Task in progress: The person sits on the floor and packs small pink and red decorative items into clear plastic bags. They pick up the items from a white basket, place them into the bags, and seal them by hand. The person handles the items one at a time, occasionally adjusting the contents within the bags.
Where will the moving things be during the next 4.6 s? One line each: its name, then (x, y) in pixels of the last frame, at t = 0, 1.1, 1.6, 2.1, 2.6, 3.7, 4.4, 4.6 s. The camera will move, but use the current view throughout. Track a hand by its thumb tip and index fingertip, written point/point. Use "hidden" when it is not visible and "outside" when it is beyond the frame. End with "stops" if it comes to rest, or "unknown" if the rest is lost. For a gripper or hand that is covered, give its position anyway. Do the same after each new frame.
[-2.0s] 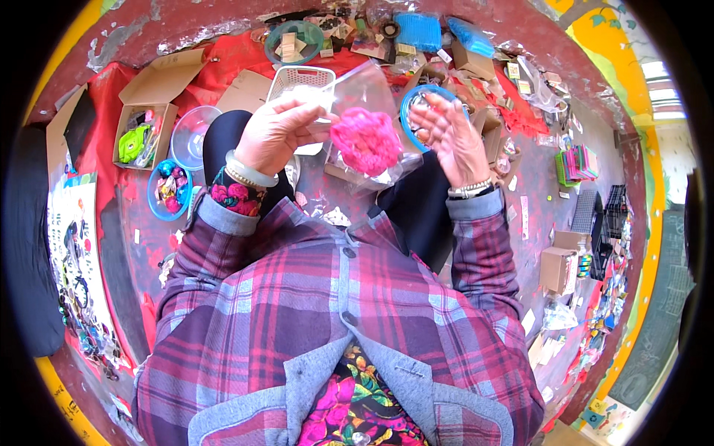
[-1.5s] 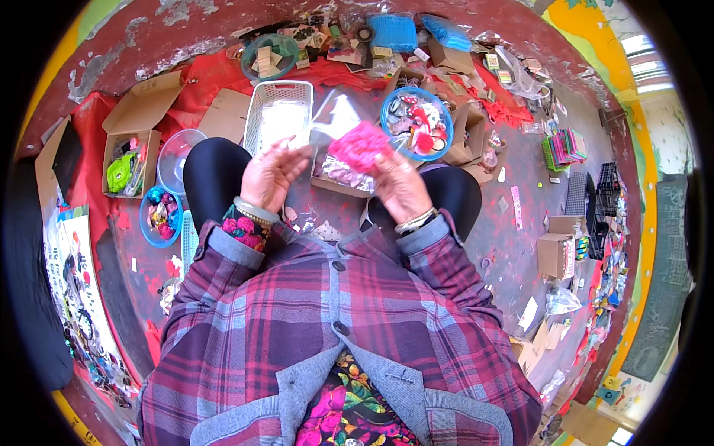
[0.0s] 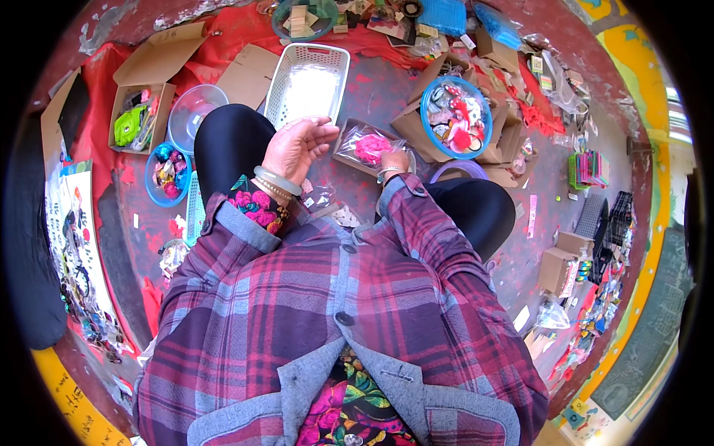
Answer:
left hand: (311, 120)/(325, 119) (319, 123)/(331, 124) (320, 125)/(332, 126) (319, 122)/(332, 125) (260, 55)/(272, 65) (303, 127)/(297, 117) (310, 126)/(305, 117) (312, 128)/(311, 128)
right hand: (385, 152)/(392, 155) (369, 151)/(365, 141) (367, 152)/(363, 142) (391, 128)/(389, 125) (538, 104)/(526, 114) (525, 97)/(520, 109) (514, 94)/(509, 104) (513, 91)/(508, 103)

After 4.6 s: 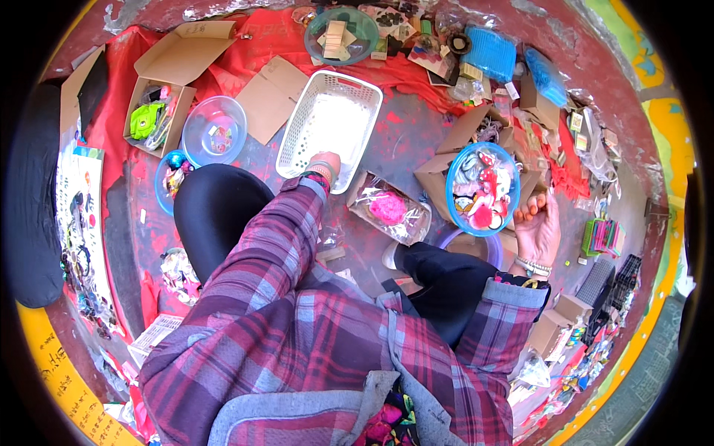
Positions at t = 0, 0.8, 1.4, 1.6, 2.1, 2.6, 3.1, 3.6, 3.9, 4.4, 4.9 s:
clear plastic zip bag: hidden hidden hidden hidden hidden hidden hidden (321, 107) (319, 87) (368, 176) (352, 200)
left hand: (332, 164)/(331, 162) (334, 144)/(335, 143) (336, 143)/(334, 139) (339, 121)/(340, 125) (337, 136)/(339, 133) (348, 129)/(348, 128) (348, 146)/(351, 143) (329, 106)/(330, 106) (320, 88)/(323, 89) (285, 167)/(300, 163) (273, 178)/(282, 176)
right hand: (553, 191)/(544, 205) (546, 186)/(537, 198) (542, 177)/(534, 190) (541, 167)/(534, 178) (523, 138)/(519, 151) (527, 144)/(520, 159) (522, 144)/(515, 156) (517, 143)/(511, 157) (517, 147)/(510, 161) (439, 165)/(394, 148) (433, 200)/(420, 189)

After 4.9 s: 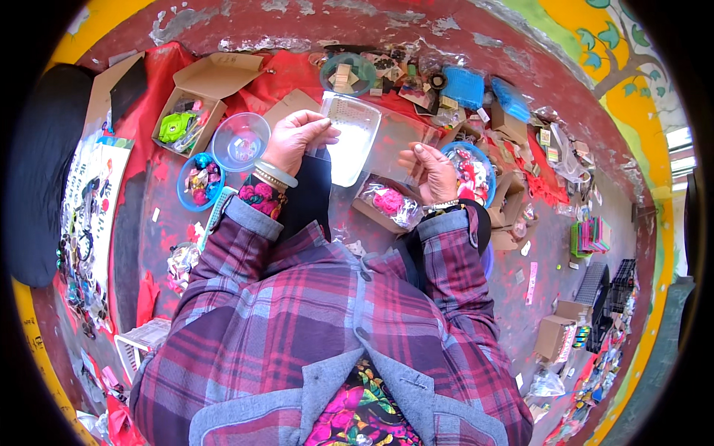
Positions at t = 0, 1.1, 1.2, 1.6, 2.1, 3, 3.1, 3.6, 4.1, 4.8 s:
clear plastic zip bag: (368, 143) (395, 188) (395, 203) (391, 215) (383, 220) (374, 220) (375, 220) (372, 213) (394, 173) (395, 183)
left hand: (322, 119)/(326, 121) (378, 186)/(383, 176) (383, 199)/(384, 192) (385, 205)/(388, 200) (397, 192)/(396, 197) (382, 185)/(386, 192) (382, 186)/(386, 189) (378, 198)/(380, 195) (368, 182)/(385, 176) (381, 195)/(389, 168)
right hand: (421, 147)/(412, 144) (398, 185)/(394, 147) (396, 196)/(387, 161) (407, 202)/(407, 200) (410, 218)/(406, 218) (392, 221)/(391, 218) (395, 215)/(393, 213) (402, 212)/(400, 209) (439, 176)/(428, 180) (417, 198)/(415, 194)

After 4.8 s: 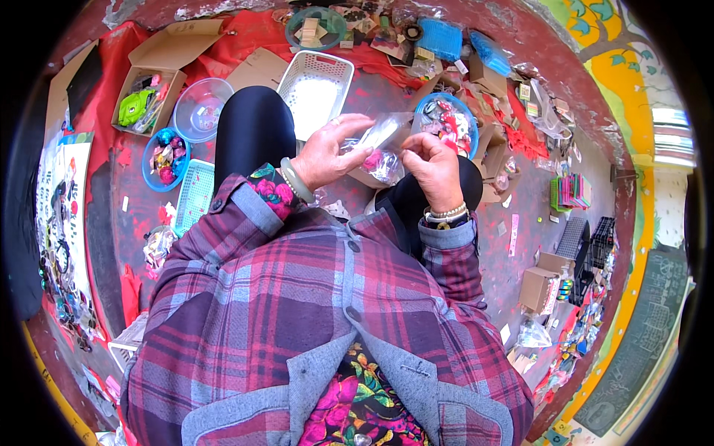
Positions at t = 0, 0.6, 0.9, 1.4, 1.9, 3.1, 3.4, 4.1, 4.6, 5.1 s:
clear plastic zip bag: (379, 138) (365, 169) (368, 168) (370, 163) (365, 167) (363, 112) (343, 95) (365, 136) (361, 151) (362, 153)
left hand: (364, 152)/(373, 122) (361, 154)/(351, 146) (362, 157)/(357, 149) (363, 157)/(371, 155) (359, 143)/(363, 147) (354, 138)/(353, 136) (354, 144)/(355, 143) (368, 147)/(362, 103) (357, 149)/(356, 136) (351, 142)/(354, 139)
right hand: (404, 153)/(402, 149) (394, 169)/(392, 163) (388, 168)/(395, 162) (376, 165)/(382, 161) (386, 162)/(383, 159) (421, 135)/(413, 148) (404, 136)/(384, 143) (382, 155)/(388, 151) (378, 155)/(381, 151) (375, 153)/(378, 148)

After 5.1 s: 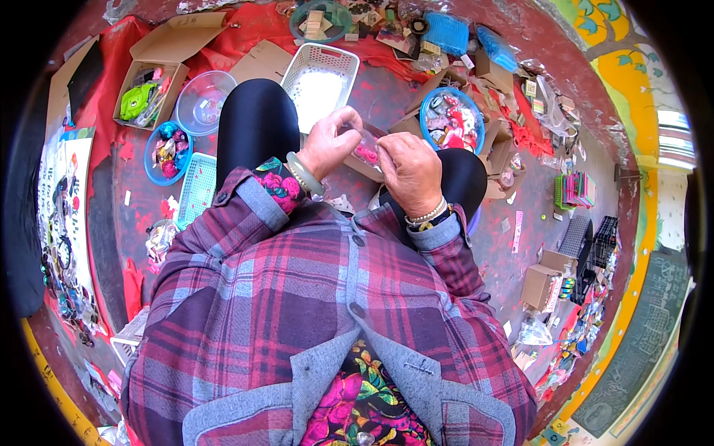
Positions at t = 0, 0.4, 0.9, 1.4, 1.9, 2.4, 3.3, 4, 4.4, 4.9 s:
clear plastic zip bag: (367, 148) (364, 147) (361, 140) (356, 164) (361, 138) (356, 139) (360, 137) (361, 142) (358, 146) (363, 137)
light pink fabric bow: hidden hidden hidden hidden hidden (444, 146) (450, 141) (472, 127) (491, 103) (393, 114)
red pompom hair tie: (453, 140) (453, 140) (453, 140) (453, 140) (453, 140) (457, 142) hidden (488, 148) (508, 136) (419, 131)
left hand: (356, 137)/(360, 134) (354, 141)/(363, 134) (356, 135)/(365, 138) (357, 136)/(367, 137) (341, 116)/(349, 117) (338, 115)/(345, 116) (342, 116)/(348, 120) (343, 116)/(350, 119) (341, 116)/(348, 119) (348, 119)/(357, 118)
right hand: (381, 149)/(384, 143) (380, 151)/(381, 147) (375, 154)/(380, 135) (362, 170)/(364, 161) (493, 146)/(495, 142) (456, 147)/(461, 139) (459, 141)/(460, 131) (483, 131)/(485, 125) (507, 113)/(504, 108) (408, 119)/(415, 112)

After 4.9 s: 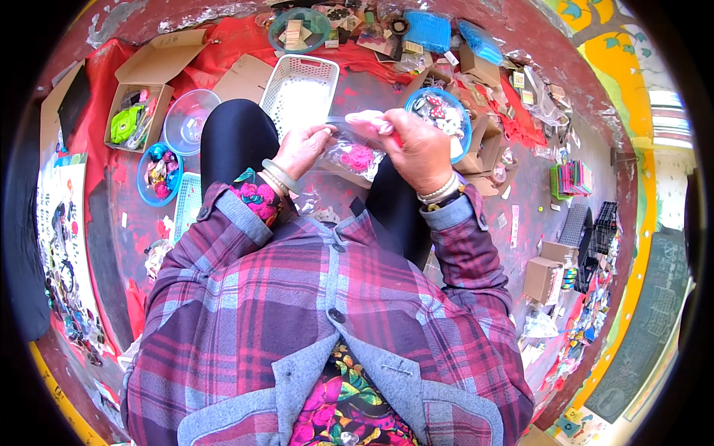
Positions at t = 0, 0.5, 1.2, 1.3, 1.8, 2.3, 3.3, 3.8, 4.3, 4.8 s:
light pink fabric bow: (367, 124) (344, 142) (352, 148) (353, 147) (347, 150) (347, 150) (343, 141) (349, 140) (350, 143) (350, 154)
red polka-dot bow: (436, 113) (436, 113) (436, 113) (436, 113) (436, 113) (436, 113) (436, 113) (436, 107) (439, 105) (445, 100)
red pompom hair tie: (395, 139) (388, 146) (379, 154) (379, 154) (375, 162) (370, 170) (456, 125) (440, 136) stops
left hand: (327, 131)/(337, 129) (334, 139)/(344, 133) (339, 138)/(347, 139) (339, 137)/(347, 138) (338, 136)/(349, 138) (337, 133)/(349, 136) (323, 119)/(336, 121) (329, 121)/(341, 125) (329, 122)/(341, 127) (331, 129)/(343, 135)
right hand: (383, 128)/(390, 120) (365, 146)/(363, 138) (367, 153)/(366, 131) (370, 152)/(368, 129) (366, 165)/(355, 144) (369, 167)/(354, 143) (454, 108)/(446, 112) (435, 114)/(440, 118) (441, 111)/(445, 111) (456, 115)/(455, 105)

